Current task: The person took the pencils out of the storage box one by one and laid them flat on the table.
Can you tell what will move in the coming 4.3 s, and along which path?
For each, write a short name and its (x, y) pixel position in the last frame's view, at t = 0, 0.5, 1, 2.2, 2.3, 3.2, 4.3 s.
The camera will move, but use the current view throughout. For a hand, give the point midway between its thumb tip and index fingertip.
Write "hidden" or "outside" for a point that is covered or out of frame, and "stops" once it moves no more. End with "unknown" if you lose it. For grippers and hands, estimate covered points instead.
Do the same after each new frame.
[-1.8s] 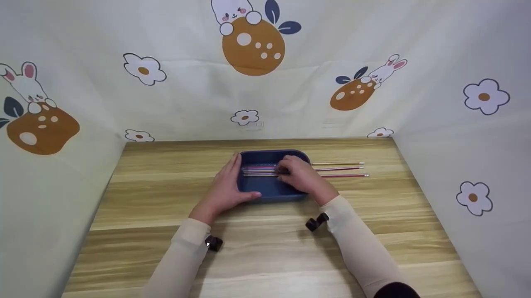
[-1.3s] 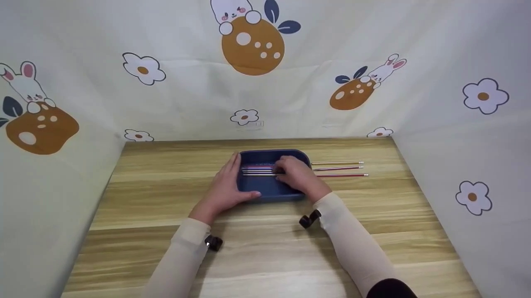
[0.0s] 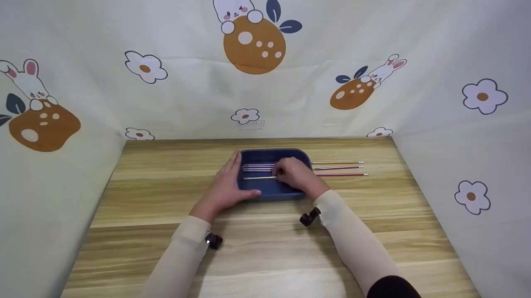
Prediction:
yellow striped pencil: (271, 177) (268, 177) (271, 177) (302, 173) (305, 174) (331, 175) (345, 176)
right hand: (272, 180) (271, 179) (275, 179) (307, 178) (308, 177) (332, 178) (347, 179)

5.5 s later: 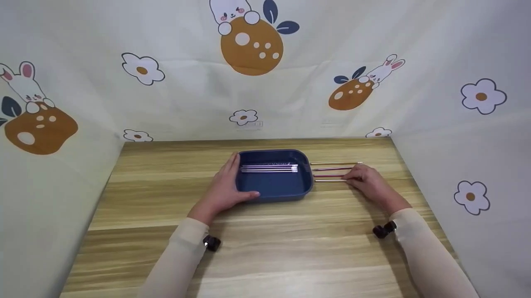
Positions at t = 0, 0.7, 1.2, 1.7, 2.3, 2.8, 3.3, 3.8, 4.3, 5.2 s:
right hand: (341, 183) (342, 183) (339, 180) (327, 171) (292, 167) (275, 172) (271, 175) (270, 176) (270, 175) (273, 179)

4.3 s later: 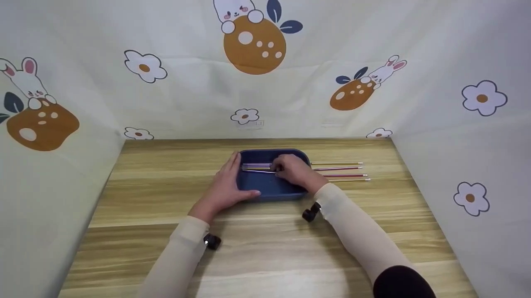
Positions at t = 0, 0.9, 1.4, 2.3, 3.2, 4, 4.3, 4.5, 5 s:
dark blue striped pencil: (270, 172) (269, 174) (272, 172) (283, 173) (306, 176) (330, 177) (337, 178) (341, 178) (348, 178)
right hand: (271, 175) (273, 178) (276, 177) (289, 176) (311, 180) (335, 180) (341, 181) (345, 182) (353, 181)

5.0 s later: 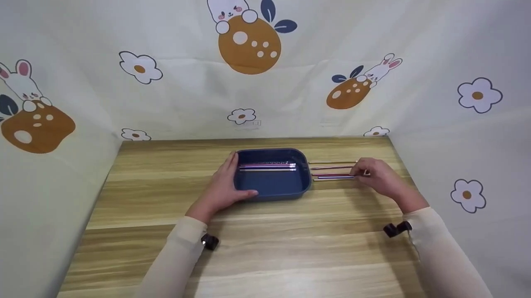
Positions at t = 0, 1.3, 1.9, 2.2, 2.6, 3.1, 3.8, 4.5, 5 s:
right hand: (350, 180) (344, 186) (343, 186) (343, 186) (343, 186) (342, 185) (322, 171) (283, 169) (273, 172)

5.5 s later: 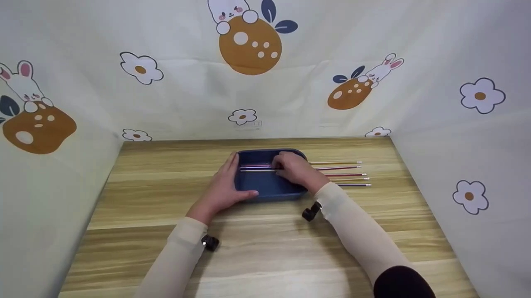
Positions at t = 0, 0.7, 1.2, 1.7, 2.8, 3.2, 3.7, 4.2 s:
yellow striped pencil: (268, 170) (268, 171) (268, 172) (269, 172) (265, 173) (270, 174) (279, 176) (291, 178)
right hand: (272, 173) (271, 174) (271, 173) (272, 176) (272, 177) (276, 177) (286, 179) (300, 182)

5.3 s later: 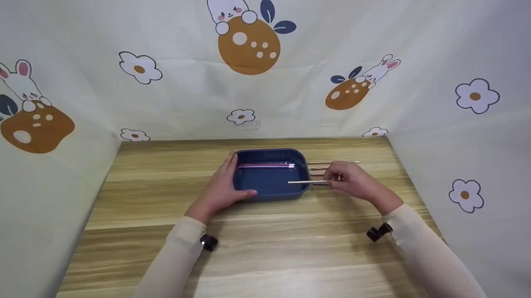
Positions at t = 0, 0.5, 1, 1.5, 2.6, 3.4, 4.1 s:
yellow striped pencil: (317, 181) (327, 184) (337, 184) (345, 187) stops
right hand: (324, 185) (333, 186) (342, 188) (351, 189) (346, 193) stops

